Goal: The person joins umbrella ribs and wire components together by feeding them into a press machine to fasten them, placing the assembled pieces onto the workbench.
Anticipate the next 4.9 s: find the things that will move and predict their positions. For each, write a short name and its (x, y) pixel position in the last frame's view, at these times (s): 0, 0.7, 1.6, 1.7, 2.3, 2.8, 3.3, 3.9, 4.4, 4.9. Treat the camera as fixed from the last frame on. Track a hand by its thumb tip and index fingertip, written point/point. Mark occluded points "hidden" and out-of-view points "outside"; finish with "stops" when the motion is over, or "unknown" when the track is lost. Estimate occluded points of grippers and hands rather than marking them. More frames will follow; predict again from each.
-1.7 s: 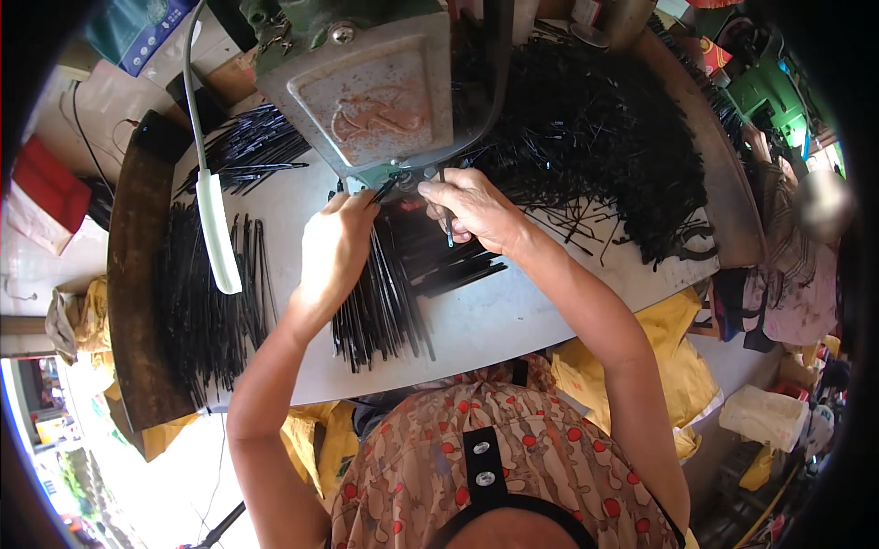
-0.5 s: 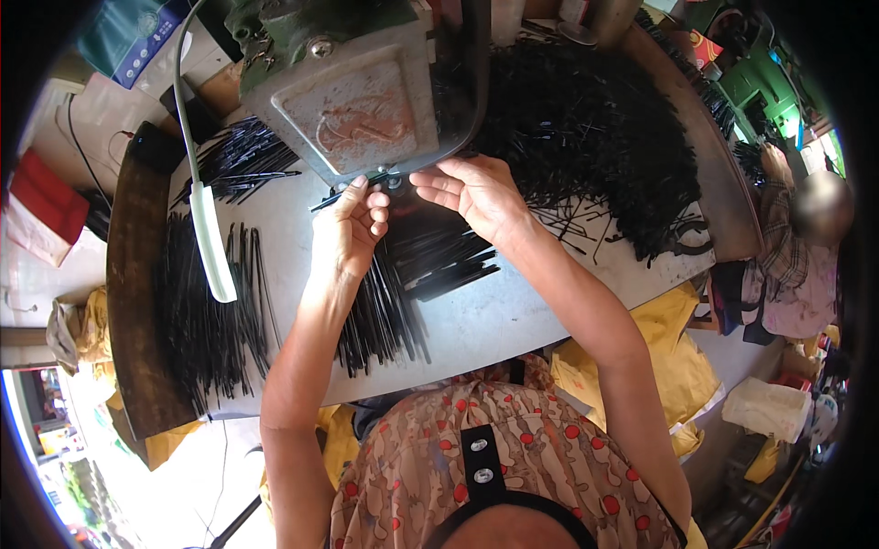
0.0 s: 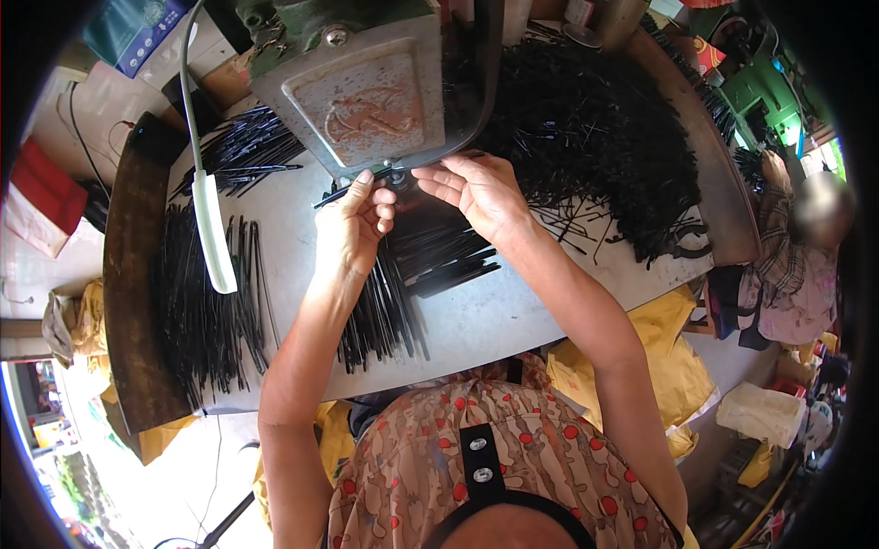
long black umbrella rib: (354, 188) (362, 185) (392, 261) (393, 260) (384, 262) stops
thin black wire rod: hidden hidden hidden (512, 259) (483, 250) (482, 248) (478, 251) (457, 262) (436, 266) (408, 263)
left hand: (364, 172)/(381, 184) (363, 176)/(378, 187) (383, 206)/(385, 211) (389, 205)/(392, 210) (390, 209)/(388, 180) (393, 208)/(388, 178) (396, 209)/(389, 179) (396, 206)/(378, 205) (396, 197)/(377, 197) (392, 194)/(375, 197)
right hand: (448, 151)/(435, 157) (485, 140)/(470, 154) (451, 186)/(454, 179) (433, 192)/(439, 188) (411, 180)/(412, 196) (411, 179)/(417, 197) (407, 180)/(410, 196) stops

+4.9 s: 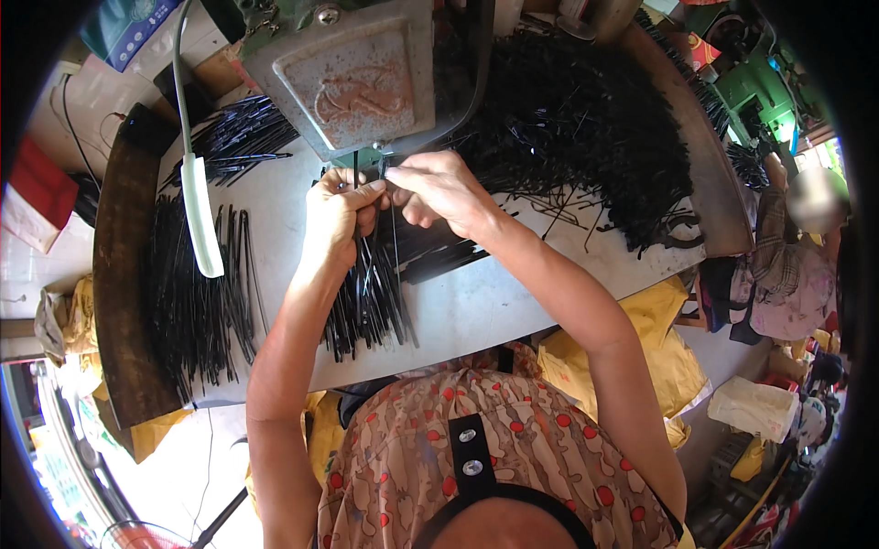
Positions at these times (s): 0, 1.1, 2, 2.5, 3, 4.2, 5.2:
short black umbrella strut: hidden hidden hidden hidden (355, 217) (342, 210) (363, 182)
left hand: (380, 181)/(362, 184) (409, 248)/(416, 236) (408, 261)/(414, 254) (349, 239)/(344, 227) (348, 231)/(344, 224) (344, 221)/(352, 208) (358, 195)/(366, 174)
right hand: (397, 167)/(396, 185) (477, 194)/(476, 196) (538, 213)/(533, 201) (551, 207)/(542, 198) (548, 213)/(537, 200) (404, 182)/(404, 187) (401, 168)/(396, 171)

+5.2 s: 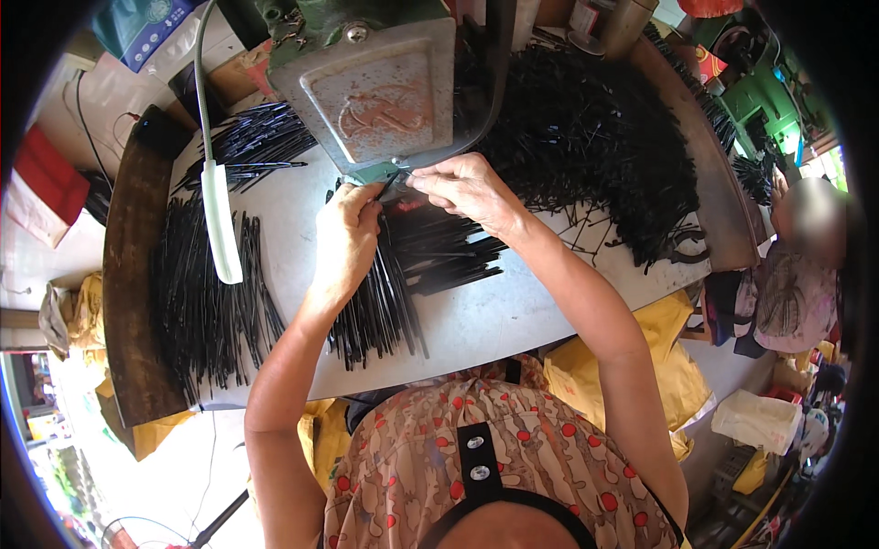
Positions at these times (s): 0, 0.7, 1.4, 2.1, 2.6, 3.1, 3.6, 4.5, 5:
short black umbrella strut: (379, 194) (422, 209) (472, 185) (475, 167) (477, 158) (475, 157) (474, 157) (472, 158) (457, 178)
long black umbrella rib: hidden hidden hidden hidden (365, 204) (372, 203) (372, 202) (366, 203) (394, 251)
left hand: (374, 206)/(383, 186) (420, 237)/(418, 222) (317, 231)/(314, 235) (321, 237)/(318, 241) (369, 215)/(364, 202) (374, 211)/(375, 190) (375, 209)/(376, 190) (365, 214)/(366, 205) (397, 257)/(398, 271)
right hand: (417, 182)/(412, 184) (418, 183)/(416, 197) (464, 182)/(461, 195) (452, 174)/(446, 176) (448, 161)/(441, 163) (446, 155)/(437, 157) (443, 157)/(435, 153) (449, 162)/(443, 160) (404, 208)/(403, 218)

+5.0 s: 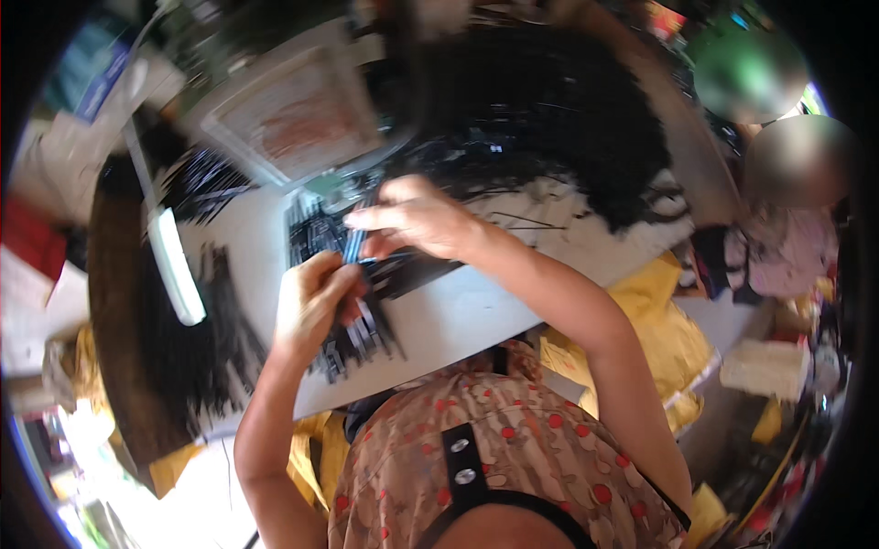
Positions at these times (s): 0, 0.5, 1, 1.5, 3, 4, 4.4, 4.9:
short black umbrella strut: (400, 176) (386, 203) hidden hidden (328, 218) (333, 215) (328, 211) (329, 208)
long black umbrella rib: (349, 261) (351, 257) (361, 204) (307, 195) (351, 270) stops
thin black wire rod: hidden hidden hidden hidden (454, 254) (438, 242) (417, 257) (397, 263)
left hand: (353, 266)/(358, 280) (348, 266)/(349, 283) (359, 250)/(335, 214) (311, 183)/(327, 193) (345, 229)/(345, 214) (349, 223)/(343, 189) (348, 215)/(333, 217) (350, 205)/(333, 207)
right hand: (350, 217)/(354, 227) (365, 216)/(358, 225) (396, 166)/(381, 174) (397, 144)/(377, 152) (367, 198)/(367, 192) (361, 189)/(366, 203) (361, 195)/(365, 210) (354, 192)/(361, 209)

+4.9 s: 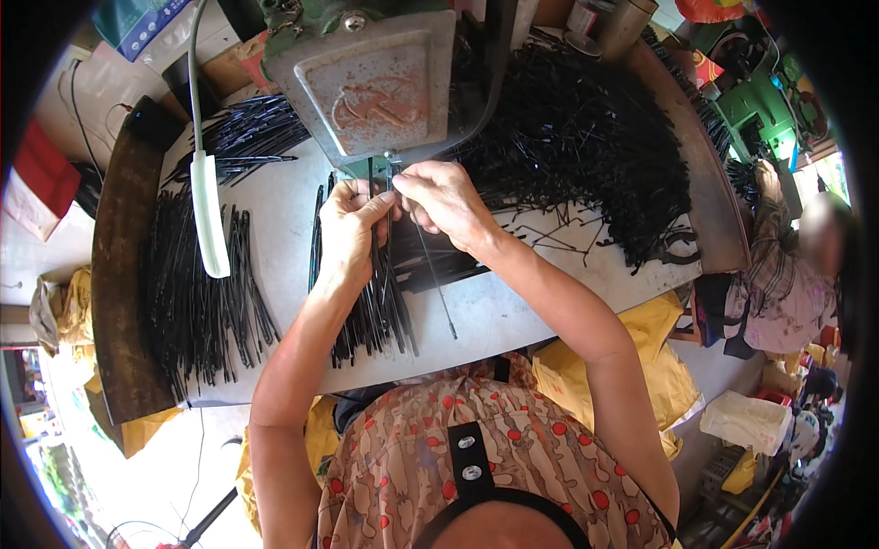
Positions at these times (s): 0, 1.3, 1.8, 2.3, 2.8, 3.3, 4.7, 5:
thin black wire rod: (429, 258) (416, 260) (404, 258) hidden hidden hidden hidden hidden
short black umbrella strut: hidden hidden hidden hidden hidden (419, 213) (379, 223) (371, 194)
left hand: (393, 192)/(375, 191) (386, 185)/(371, 185) (389, 189)/(371, 187) (280, 249)/(269, 224) (418, 249)/(423, 239) (415, 219)/(416, 224) (379, 215)/(387, 219) (366, 205)/(368, 186)
right hand: (400, 180)/(404, 199) (396, 176)/(398, 198) (451, 176)/(448, 190) (564, 236)/(560, 228) (538, 198)/(536, 191) (457, 192)/(452, 193) (430, 190)/(423, 190) (414, 185)/(413, 193)

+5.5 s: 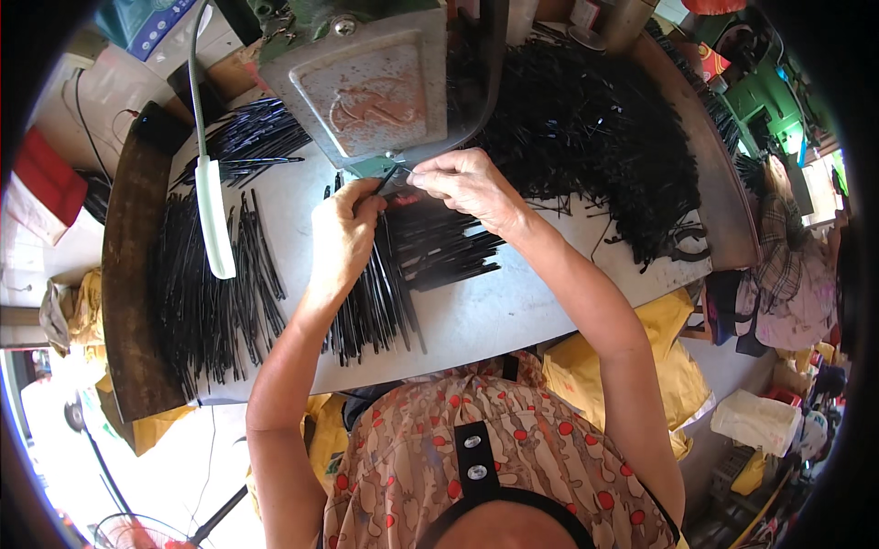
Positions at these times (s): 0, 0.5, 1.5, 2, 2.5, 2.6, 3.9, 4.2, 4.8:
short black umbrella strut: (375, 192) (376, 192) hidden hidden (480, 153) (479, 152) (430, 215) hidden hidden
long black umbrella rib: hidden hidden hidden (349, 207) (373, 196) (373, 195) (399, 251) (382, 204) (357, 175)
left hand: (374, 199)/(378, 182) (374, 196)/(376, 177) (334, 239)/(323, 245) (354, 213)/(354, 211) (377, 205)/(376, 187) (376, 204)/(376, 187) (405, 245)/(409, 261) (386, 239)/(363, 197) (363, 167)/(376, 178)
right hand: (417, 178)/(415, 180) (415, 179)/(413, 183) (446, 178)/(442, 188) (458, 172)/(454, 171) (448, 154)/(443, 154) (446, 154)/(439, 150) (416, 208)/(422, 214) (429, 173)/(422, 180) unknown

